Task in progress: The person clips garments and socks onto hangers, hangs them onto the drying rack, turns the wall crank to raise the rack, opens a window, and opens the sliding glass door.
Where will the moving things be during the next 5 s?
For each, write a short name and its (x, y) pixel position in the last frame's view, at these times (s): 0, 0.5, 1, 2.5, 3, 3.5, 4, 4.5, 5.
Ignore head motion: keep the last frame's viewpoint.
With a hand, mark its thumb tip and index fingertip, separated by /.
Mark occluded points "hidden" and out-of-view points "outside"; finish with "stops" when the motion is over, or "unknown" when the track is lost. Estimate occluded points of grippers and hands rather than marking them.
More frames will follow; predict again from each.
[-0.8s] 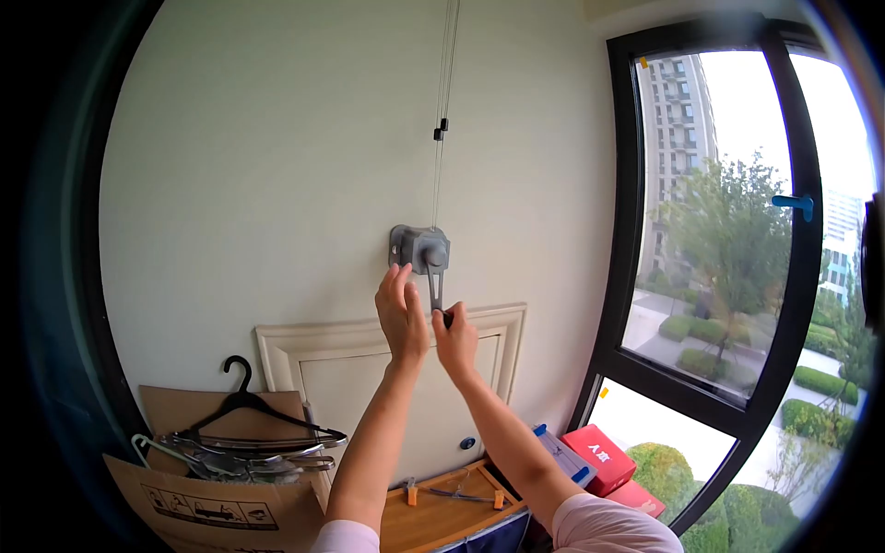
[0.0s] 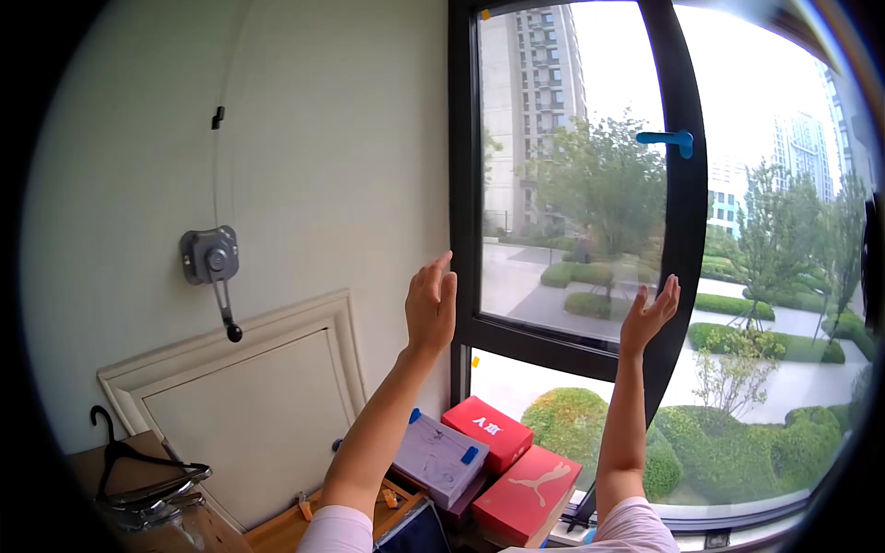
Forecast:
black-framed window with blue handle: (571, 180) (580, 184) (575, 176) (434, 184) (390, 227) (369, 263) (363, 269) (375, 256) (375, 256)
left hand: (452, 274)/(447, 257) (593, 300)/(584, 283) (602, 304)/(589, 283) (433, 324)/(361, 278) (362, 334)/(288, 289) (322, 347)/(255, 309) (297, 345)/(250, 318) (484, 433)/(470, 404) unknown
right hand: (644, 286)/(671, 276) (672, 298)/(683, 301) (683, 317)/(679, 322) (434, 436)/(428, 427) (379, 414)/(385, 356) (349, 400)/(332, 347) (324, 397)/(311, 343) (478, 480)/(472, 459) unknown

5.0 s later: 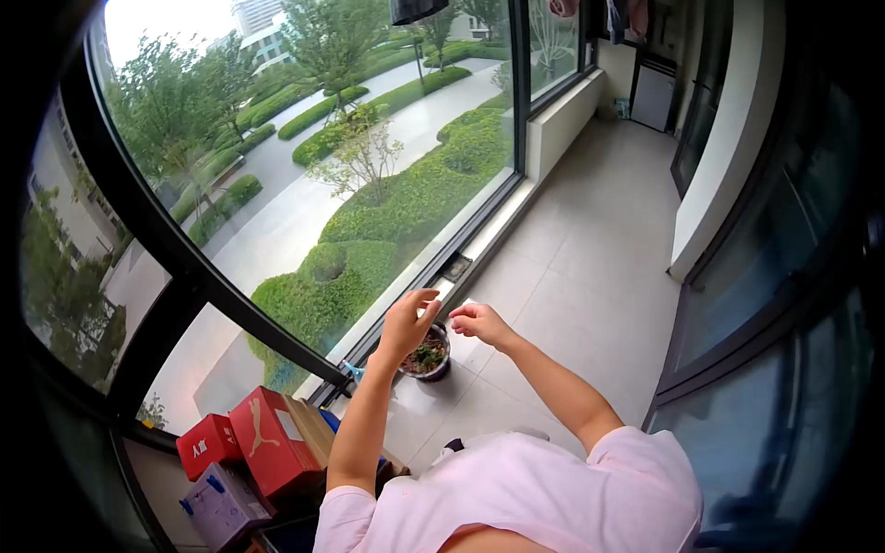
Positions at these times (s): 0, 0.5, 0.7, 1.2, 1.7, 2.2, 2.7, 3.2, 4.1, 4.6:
dark-framed glass door: (700, 104) (700, 104) (700, 104) (700, 104) (700, 104) (700, 104) (700, 104) (700, 104) (703, 71) (681, 68)
left hand: (436, 303)/(434, 294) (582, 220)/(581, 226) (612, 191)/(612, 208) (660, 175)/(655, 181) (659, 142)/(658, 147) (675, 119)/(675, 124) (654, 96)/(654, 100) (662, 83)/(663, 87) (695, 84)/(697, 89) (683, 81)/(685, 82)
right hand: (455, 318)/(450, 317) (588, 247)/(582, 251) (621, 226)/(614, 230) (664, 197)/(659, 199) (662, 155)/(659, 158) (682, 124)/(680, 126) (667, 96)/(666, 97) (685, 80)/(687, 80) (689, 79)/(688, 81) (668, 75)/(669, 78)

